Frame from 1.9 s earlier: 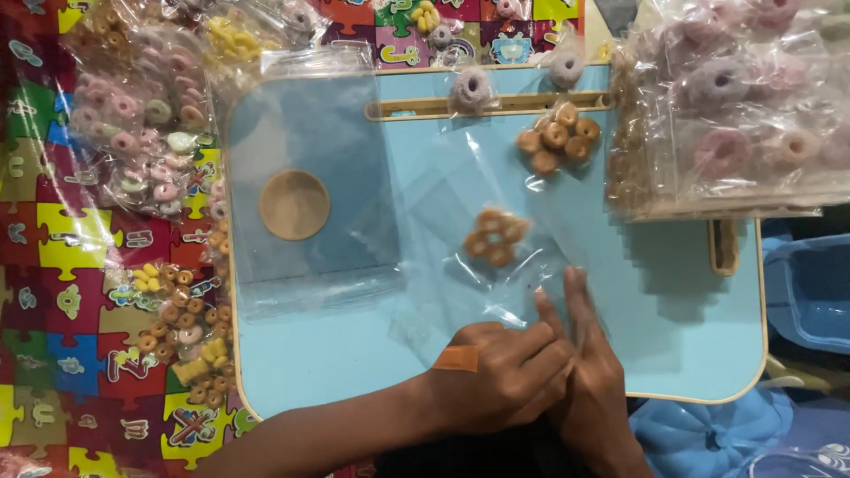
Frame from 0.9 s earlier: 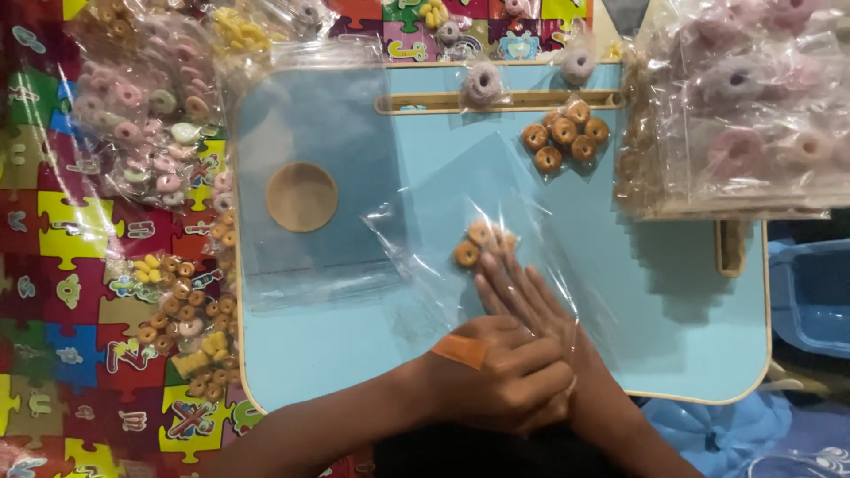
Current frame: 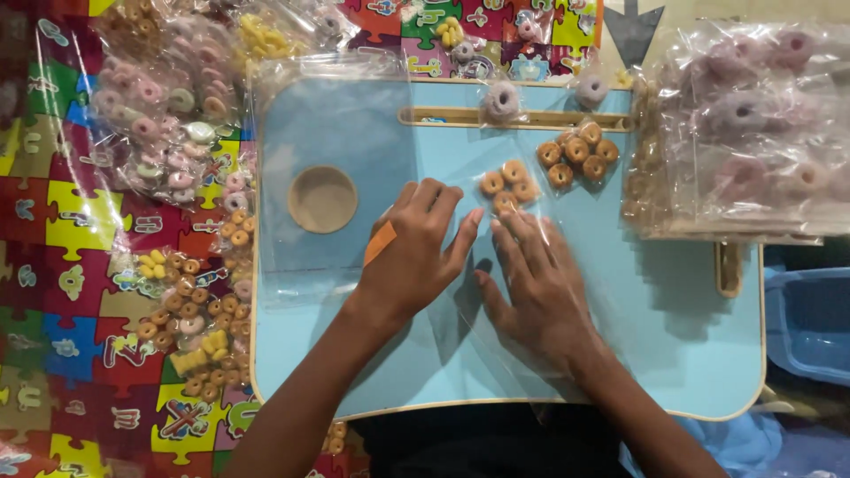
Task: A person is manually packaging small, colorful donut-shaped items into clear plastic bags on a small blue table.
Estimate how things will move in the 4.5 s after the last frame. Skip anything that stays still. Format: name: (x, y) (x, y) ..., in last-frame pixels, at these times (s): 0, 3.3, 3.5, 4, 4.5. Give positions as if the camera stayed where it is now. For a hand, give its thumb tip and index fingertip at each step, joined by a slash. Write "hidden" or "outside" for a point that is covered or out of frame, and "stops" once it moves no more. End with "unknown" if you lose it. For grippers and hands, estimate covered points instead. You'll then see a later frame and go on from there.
packet of four brown donuts: (507, 187) (545, 180) stops
packet of four brown donuts: hidden (408, 346) (613, 351) (722, 313) (730, 335)
packet of four brown donuts: hidden (455, 344) (567, 348) (678, 303) (672, 316)
left hand: (475, 217)/(460, 196) (446, 369)/(397, 308) (637, 399)/(610, 347) (612, 365)/(592, 311) (552, 350)/(555, 344)
right hand: (471, 273)/(491, 221) (617, 358)/(599, 341) (585, 381)/(600, 325) (692, 330)/(688, 309) (730, 352)/(755, 310)

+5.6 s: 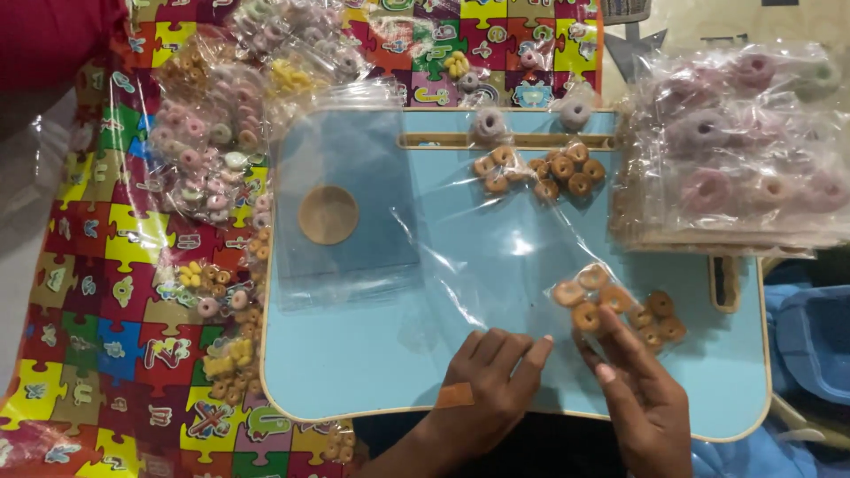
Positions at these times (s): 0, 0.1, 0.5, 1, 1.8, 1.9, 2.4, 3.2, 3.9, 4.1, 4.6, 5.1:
clear plastic bag: (502, 272) (504, 274) (502, 278) (517, 294) (524, 295) (525, 295) (530, 295) (540, 275) (532, 286) (534, 288) (534, 287) (521, 277)
packet of four brown donuts: (592, 297) (569, 302) (527, 266) (469, 222) (475, 220) (477, 217) (477, 217) (486, 206) stops
packet of four brown donuts: (656, 321) (656, 321) (656, 321) (656, 321) (656, 321) (656, 321) (656, 321) (656, 321) (666, 324) (680, 349) (590, 424) (533, 309)
left hand: (538, 370)/(547, 338) (540, 367)/(547, 346) (551, 373)/(550, 367) (553, 385)/(517, 360) (456, 245)/(459, 222) (457, 244)/(458, 220) (459, 246)/(454, 218) (449, 241)/(448, 215) (565, 377)/(545, 348) (545, 370)/(544, 359) (546, 357)/(544, 358) (557, 361)/(556, 361)
right hand: (599, 379)/(600, 317) (579, 384)/(574, 336) (534, 346)/(514, 277) (494, 278)/(474, 231) (481, 268)/(472, 226) (479, 267)/(475, 223) (481, 277)/(480, 228) (497, 306)/(504, 248) (669, 344)/(697, 341) (691, 377)/(726, 359) (629, 426)/(613, 421) (551, 383)/(541, 327)

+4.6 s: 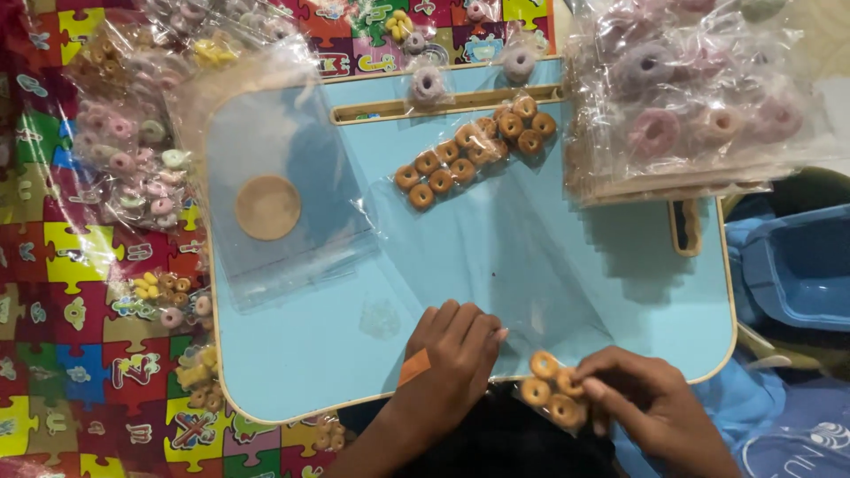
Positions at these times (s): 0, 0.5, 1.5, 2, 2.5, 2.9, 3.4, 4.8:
clear plastic bag: (489, 259) (471, 251) (479, 254) (478, 256) (479, 256) (486, 257) (481, 257) (487, 264)
packet of four brown donuts: (555, 390) (485, 284) (420, 223) (410, 235) (404, 231) (402, 231) (392, 221) hidden
left hand: (499, 333)/(497, 334) (506, 338)/(504, 339) (391, 190)/(384, 181) (391, 200)/(395, 189) (392, 202)/(396, 189) (387, 191)/(391, 185) (397, 195)/(391, 183) (452, 238)/(448, 173)
right hand: (592, 388)/(577, 385) (511, 356)/(494, 302) (458, 253)/(435, 228) (449, 265)/(423, 238) (441, 267)/(418, 226) (445, 285)/(423, 250) (425, 277)/(400, 236) (546, 422)/(517, 367)

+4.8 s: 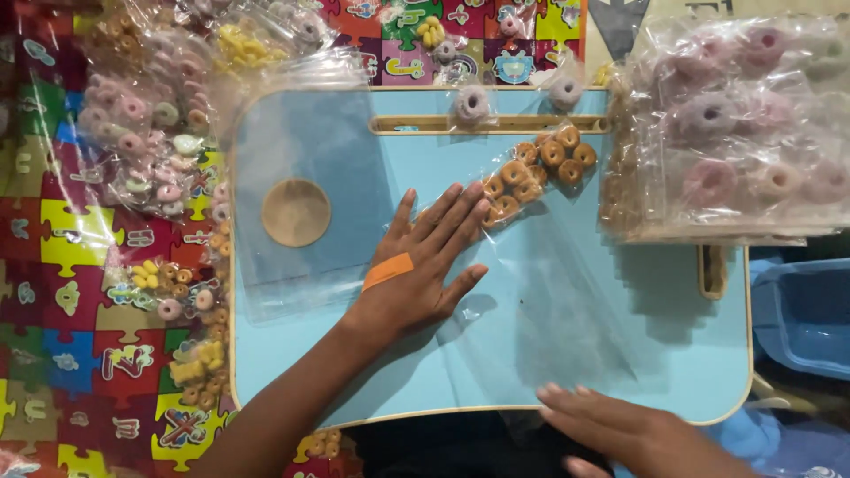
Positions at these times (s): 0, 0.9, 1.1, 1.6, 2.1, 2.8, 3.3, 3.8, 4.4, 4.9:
packet of four brown donuts: (545, 157) hidden hidden (571, 195) (621, 422) (560, 350) (550, 325) (540, 258) (534, 236) (532, 236)
left hand: (485, 269)/(485, 201) (482, 275)/(486, 208) (485, 277)/(488, 216) (511, 311)/(506, 264) (539, 358)/(528, 350) (544, 368)/(538, 361) (546, 371)/(534, 365) (547, 373)/(525, 357) (471, 263)/(477, 200) (468, 262)/(480, 202)
right hand: (571, 466)/(542, 405) (542, 192)/(513, 145) (545, 178)/(542, 143) (577, 208)/(598, 176) (646, 432)/(644, 418) (578, 394)/(580, 366) (549, 404)/(546, 372) (521, 366)/(526, 302) (501, 342)/(521, 274) (504, 344)/(528, 276)

